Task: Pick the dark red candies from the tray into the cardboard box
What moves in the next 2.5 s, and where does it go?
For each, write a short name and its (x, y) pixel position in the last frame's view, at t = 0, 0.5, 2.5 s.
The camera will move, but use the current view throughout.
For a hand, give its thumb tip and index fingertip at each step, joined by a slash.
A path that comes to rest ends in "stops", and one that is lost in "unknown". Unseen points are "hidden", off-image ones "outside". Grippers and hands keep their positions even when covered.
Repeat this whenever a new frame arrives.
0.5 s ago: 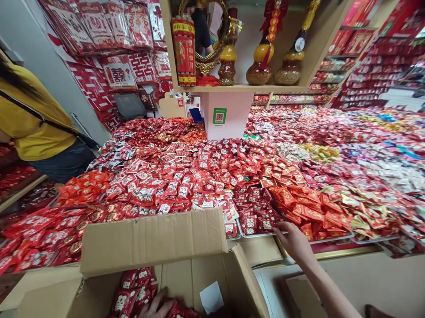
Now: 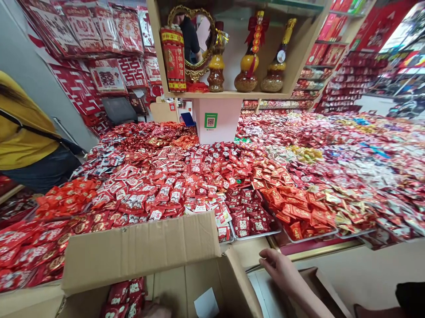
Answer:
dark red candy packet: hidden (165, 301) (187, 305)
right hand: (261, 258)/(260, 259) (259, 259)/(257, 259) (272, 207)/(273, 209)

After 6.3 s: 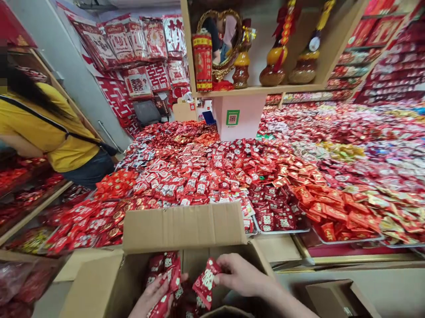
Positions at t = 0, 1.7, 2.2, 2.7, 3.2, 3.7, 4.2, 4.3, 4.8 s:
dark red candy packet: (170, 281) hidden hidden (220, 270) (228, 259) (237, 249) (224, 252) (228, 250) (237, 257)
dark red candy packet: (159, 307) hidden hidden (214, 297) (222, 294) (212, 288) (215, 288) (216, 288) (227, 289)
right hand: (212, 285)/(215, 288) (275, 223)/(264, 217) (271, 220)/(265, 222) (263, 222)/(260, 224) (239, 265)/(236, 250) (247, 258)/(247, 238) (225, 285)/(219, 276) (232, 276)/(226, 269) (244, 251)/(246, 258)

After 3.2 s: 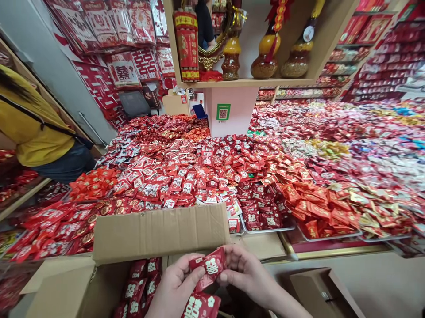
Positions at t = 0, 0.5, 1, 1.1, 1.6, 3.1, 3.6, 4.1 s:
dark red candy packet: (209, 268) (219, 255) (205, 259) (209, 257) (219, 265) hidden hidden hidden
dark red candy packet: (201, 307) (191, 300) (193, 302) (193, 302) (206, 302) hidden hidden (206, 278)
left hand: (204, 266)/(207, 259) (200, 267)/(198, 251) (209, 281)/(215, 265) (213, 275)/(218, 265) (220, 264)/(227, 267) unknown
right hand: (219, 276)/(218, 257) (229, 266)/(231, 243) (204, 297)/(197, 289) (212, 286)/(206, 280) (226, 258)/(228, 265) (243, 189)/(240, 186) (247, 189)/(242, 189) (228, 253)/(224, 234)

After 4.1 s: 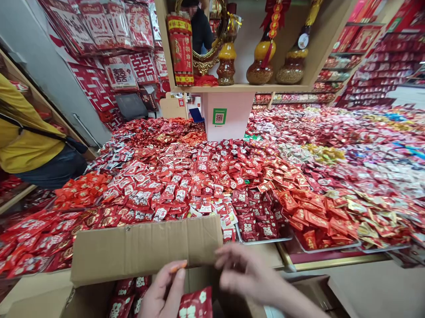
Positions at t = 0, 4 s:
left hand: (187, 274)/(186, 265) outside/(163, 313)
right hand: (221, 275)/(217, 252) (188, 299)/(191, 301)

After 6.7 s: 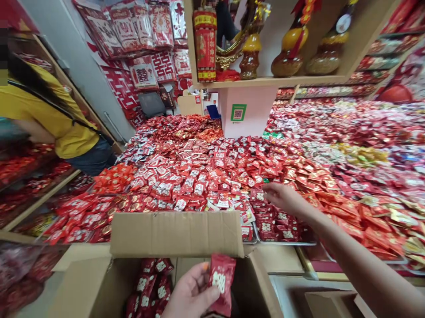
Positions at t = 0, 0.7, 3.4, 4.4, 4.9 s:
dark red candy packet: (220, 283) (219, 253) hidden hidden hidden
dark red candy packet: hidden hidden (183, 283) (236, 256) (282, 201)
left hand: (220, 287)/(219, 264) (210, 261)/(211, 243) (175, 287)/(178, 291) (204, 270)/(203, 275) unknown
right hand: (262, 200)/(259, 197) (227, 285)/(214, 278) unknown

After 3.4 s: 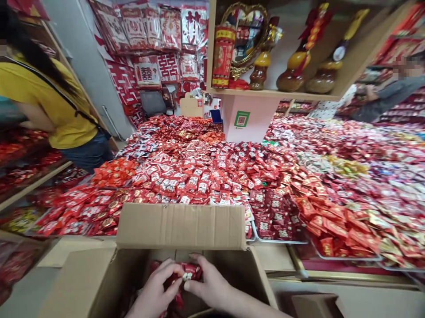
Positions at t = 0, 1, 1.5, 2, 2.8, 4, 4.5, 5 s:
dark red candy packet: (190, 273) (244, 246) (281, 202) hidden hidden hidden hidden hidden
dark red candy packet: hidden (210, 284) hidden hidden (225, 267) (261, 198) hidden hidden
dark red candy packet: hidden hidden hidden hidden (203, 315) hidden hidden (196, 288)
left hand: (182, 276)/(185, 280) (216, 257)/(212, 262) unknown

